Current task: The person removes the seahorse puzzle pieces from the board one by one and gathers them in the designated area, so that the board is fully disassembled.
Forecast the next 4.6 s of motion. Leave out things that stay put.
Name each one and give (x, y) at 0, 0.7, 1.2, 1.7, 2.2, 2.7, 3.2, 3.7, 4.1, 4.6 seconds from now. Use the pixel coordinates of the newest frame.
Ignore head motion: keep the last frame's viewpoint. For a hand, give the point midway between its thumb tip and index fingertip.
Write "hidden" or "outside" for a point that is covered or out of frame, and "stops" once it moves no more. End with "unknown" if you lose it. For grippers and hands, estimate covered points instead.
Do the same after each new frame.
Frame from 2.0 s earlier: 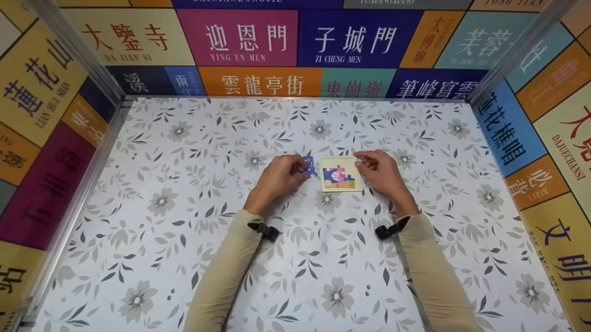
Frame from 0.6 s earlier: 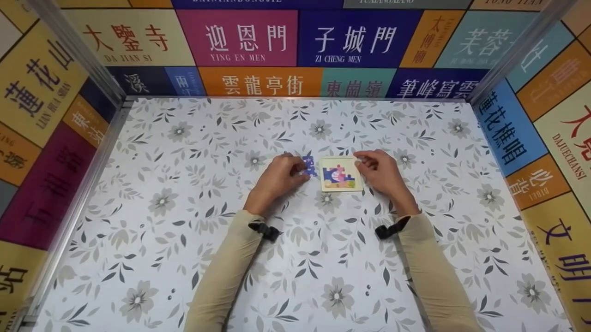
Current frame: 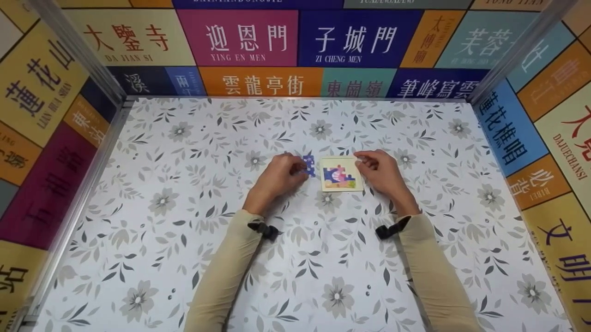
pink seahorse body puzzle piece: (338, 173) (338, 173) (340, 173) (340, 173) (340, 173) (339, 173) (340, 174) (338, 172) (328, 170) (310, 169)
left hand: (312, 167) (344, 168) (343, 169) (342, 168) (343, 168) (344, 165) (345, 167) (344, 164) (332, 162) (314, 164)

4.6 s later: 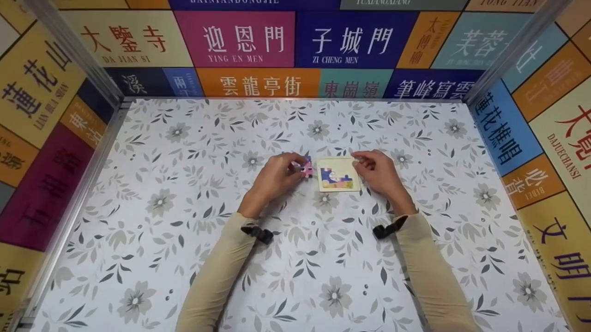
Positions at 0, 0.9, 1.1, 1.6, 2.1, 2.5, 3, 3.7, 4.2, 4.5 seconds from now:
pink seahorse body puzzle piece: (307, 170) (293, 173) (294, 172) (296, 173) hidden hidden hidden hidden hidden hidden
left hand: (311, 164) (296, 171) (297, 171) (301, 168) (326, 168) (332, 169) stops

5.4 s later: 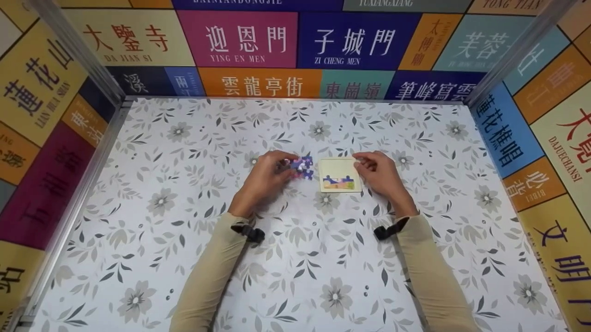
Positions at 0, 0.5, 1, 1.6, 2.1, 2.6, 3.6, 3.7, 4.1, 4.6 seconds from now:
blue puzzle piece with pale patch: (298, 166) (287, 168) (281, 172) stops
left hand: (302, 161) (290, 164) (285, 171) (285, 172) (291, 170) (321, 176) (351, 179) stops

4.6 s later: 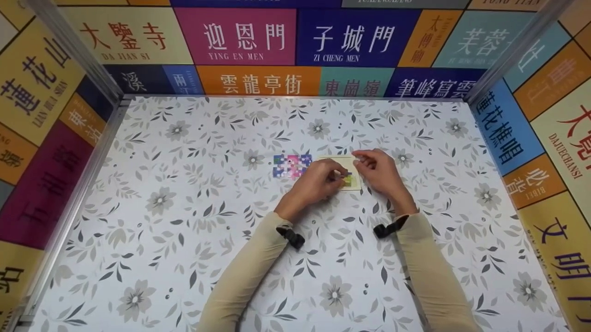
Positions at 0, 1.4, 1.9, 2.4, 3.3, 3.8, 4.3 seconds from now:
green and blue corner puzzle piece: (347, 180) (304, 185) (307, 187) hidden hidden hidden hidden
left hand: (350, 174) (307, 181) (311, 181) (320, 179) (345, 177) stops

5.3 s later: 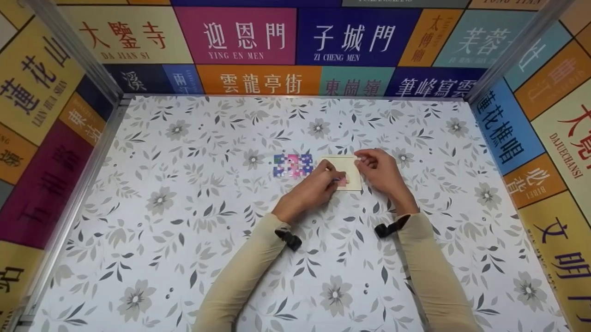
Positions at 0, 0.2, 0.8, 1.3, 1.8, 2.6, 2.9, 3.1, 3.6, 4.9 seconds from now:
pink and orange puzzle piece: (342, 182) (342, 182) (342, 182) (332, 177) (316, 175) (296, 181) (297, 185) (297, 185) (296, 187) hidden
left hand: (347, 173) (347, 174) (348, 176) (338, 171) (321, 171) (301, 177) (302, 180) (302, 180) (297, 184) (326, 182)

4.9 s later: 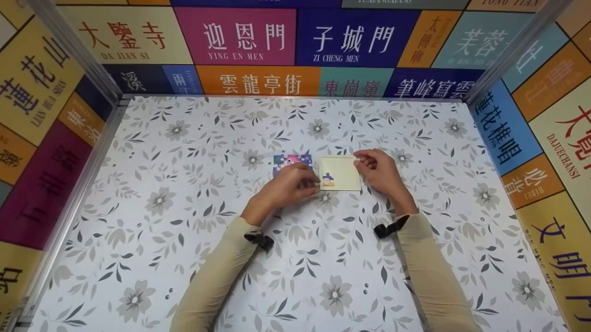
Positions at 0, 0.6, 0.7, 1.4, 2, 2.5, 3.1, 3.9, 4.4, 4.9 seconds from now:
yellow and blue corner puzzle piece: (328, 181) (327, 180) (327, 180) (326, 180) (327, 180) (327, 180) (311, 176) (282, 178) (280, 184) (281, 187)
left hand: (325, 182) (338, 178) (338, 178) (337, 176) (338, 177) (338, 177) (322, 172) (295, 172) (290, 181) (285, 184)

